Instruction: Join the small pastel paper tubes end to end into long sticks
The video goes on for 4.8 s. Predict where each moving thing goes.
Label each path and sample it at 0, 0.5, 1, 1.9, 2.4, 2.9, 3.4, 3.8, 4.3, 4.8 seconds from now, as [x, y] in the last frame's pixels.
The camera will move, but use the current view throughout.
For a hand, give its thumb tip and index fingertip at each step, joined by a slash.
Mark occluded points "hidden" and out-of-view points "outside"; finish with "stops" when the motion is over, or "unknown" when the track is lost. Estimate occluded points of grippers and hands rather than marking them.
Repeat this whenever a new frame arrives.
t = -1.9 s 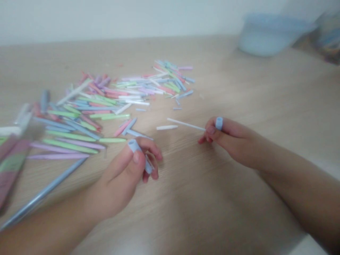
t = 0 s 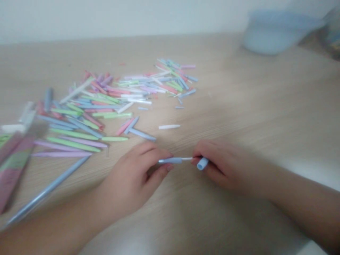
blue pen upper barrel with metal clip: [168, 161] [162, 154] [162, 155] [164, 157] [167, 159] [168, 161] [170, 163] [167, 163] stops
blue tapered pen front barrel: [203, 164] [213, 145] [210, 148] [201, 153] [195, 158] [194, 160] [190, 163] [198, 159] [199, 158] [197, 160]
thin white pen refill: [185, 159] [182, 153] [183, 153] [183, 155] hidden hidden hidden hidden hidden hidden
left hand: [168, 165]/[173, 163] [166, 159]/[168, 157] [166, 158]/[167, 157] [168, 160]/[169, 158] [170, 163]/[171, 162] [169, 165]/[172, 166] [170, 167]/[170, 170] [171, 165]/[165, 175] [170, 164]/[161, 177] [171, 165]/[163, 177]
right hand: [197, 165]/[198, 168] [209, 151]/[214, 154] [206, 157]/[210, 156] [197, 159]/[200, 160] [190, 163]/[193, 165] [189, 166]/[193, 169] [188, 168]/[193, 172] [192, 164]/[194, 165] [193, 169]/[191, 160] [191, 169]/[190, 166]

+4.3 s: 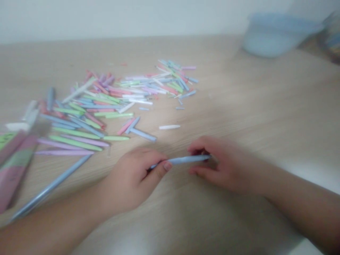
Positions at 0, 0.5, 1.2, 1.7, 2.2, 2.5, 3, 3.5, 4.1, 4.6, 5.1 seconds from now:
blue pen upper barrel with metal clip: [167, 162] [167, 164] [167, 165] [167, 165] [166, 165] [166, 165] [167, 165] [168, 167] [169, 167] [168, 166] [171, 168]
blue tapered pen front barrel: [198, 158] [196, 160] [195, 161] [194, 162] [193, 161] [195, 160] [194, 162] [196, 161] [190, 164] [197, 166] [192, 166]
left hand: [170, 163]/[161, 176] [171, 165]/[163, 176] [171, 167]/[164, 176] [171, 167]/[165, 175] [170, 165]/[162, 176] [170, 167]/[164, 175] [170, 169]/[164, 176] [171, 171]/[167, 176] [171, 170]/[165, 177] [171, 169]/[165, 176] [171, 172]/[168, 177]
right hand: [192, 168]/[191, 160] [190, 168]/[189, 165] [191, 166]/[190, 168] [190, 166]/[189, 169] [192, 166]/[191, 167] [191, 166]/[191, 167] [189, 167]/[191, 170] [188, 166]/[189, 165] [189, 165]/[196, 173] [192, 173]/[189, 171] [193, 169]/[183, 170]

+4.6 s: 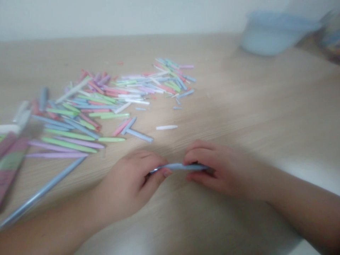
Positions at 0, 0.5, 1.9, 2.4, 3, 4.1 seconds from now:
blue pen upper barrel with metal clip: [166, 167] [168, 169] [166, 167] [167, 169] [166, 168] [180, 187]
thin white pen refill: hidden hidden hidden hidden [184, 164] [195, 136]
left hand: [168, 170]/[163, 178] [168, 173]/[165, 179] [169, 170]/[164, 177] [169, 172]/[167, 177] [170, 172]/[167, 175] [171, 184]/[178, 180]
right hand: [190, 175]/[186, 173] [190, 171]/[181, 171] [186, 176]/[187, 174] [187, 172]/[191, 177] [196, 167]/[190, 171] [209, 138]/[212, 145]

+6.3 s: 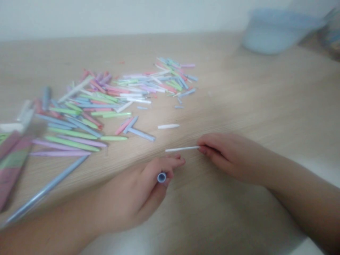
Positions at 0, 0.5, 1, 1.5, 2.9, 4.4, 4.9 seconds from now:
blue pen upper barrel with metal clip: [161, 178] [165, 177] [152, 148] [157, 156] [166, 161] [167, 166] hidden
blue tapered pen front barrel: hidden hidden hidden hidden hidden [204, 160] [199, 165]
thin white pen refill: [185, 149] [184, 148] [180, 144] [179, 147] [191, 157] [185, 161] [176, 163]
left hand: [163, 181]/[180, 161] [164, 183]/[180, 168] [159, 147]/[156, 138] [162, 158]/[163, 141] [167, 164]/[174, 155] [170, 169]/[177, 164] [167, 170]/[170, 169]
right hand: [201, 150]/[204, 156] [201, 149]/[204, 156] [195, 154]/[199, 162] [196, 154]/[200, 163] [207, 161]/[216, 167] [207, 173]/[184, 144] [200, 175]/[177, 151]

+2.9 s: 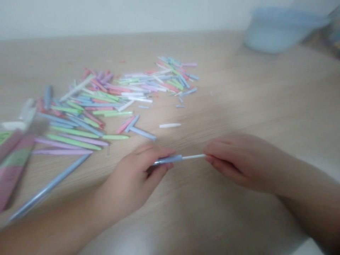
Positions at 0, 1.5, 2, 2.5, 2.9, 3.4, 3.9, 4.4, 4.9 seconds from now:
blue tapered pen front barrel: hidden [206, 159] [201, 165] [202, 151] [201, 144] [201, 145] [189, 153] [157, 160] [166, 144]
thin white pen refill: [192, 157] [187, 160] [177, 162] [177, 163] [177, 163] [177, 166] [191, 218] [199, 222] [199, 213]
left hand: [168, 163]/[175, 155] [172, 168]/[179, 163] [169, 169]/[172, 168] [170, 169]/[168, 173] [171, 169]/[169, 174] [170, 171]/[167, 177] [181, 218]/[171, 219] [185, 218]/[176, 216] [184, 208]/[176, 209]
right hand: [209, 161]/[218, 166] [209, 172]/[186, 143] [202, 174]/[179, 151] [208, 160]/[192, 134] [204, 148]/[197, 148] [203, 147]/[193, 138] [186, 153]/[185, 151] [152, 155]/[153, 159] [162, 149]/[157, 150]

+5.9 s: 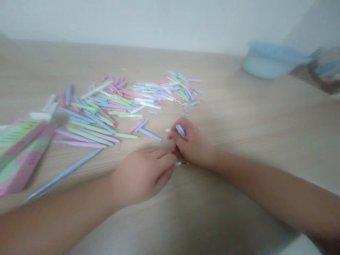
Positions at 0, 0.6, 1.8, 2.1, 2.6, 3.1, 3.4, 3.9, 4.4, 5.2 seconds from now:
blue pen upper barrel with metal clip: hidden hidden hidden hidden hidden hidden hidden hidden [166, 167] [173, 169]
blue tapered pen front barrel: [181, 132] [203, 160] [204, 164] [204, 167] [202, 168] [200, 162] [196, 161] [190, 164] [180, 167] [181, 171]
left hand: [172, 168]/[170, 171] [170, 163]/[171, 165] [170, 166]/[172, 168] [170, 167]/[171, 169] [171, 168]/[174, 169] [171, 167]/[176, 167] [171, 167]/[176, 166] [172, 168]/[175, 168] [174, 169]/[171, 165] [177, 175]/[182, 162]
right hand: [171, 134]/[171, 134] [192, 163]/[186, 160] [194, 166]/[180, 146] [192, 168]/[177, 152] [190, 172]/[181, 159] [195, 165]/[206, 169] [199, 163]/[204, 167] [193, 167]/[197, 171] [187, 169]/[186, 171] [183, 175]/[186, 180]

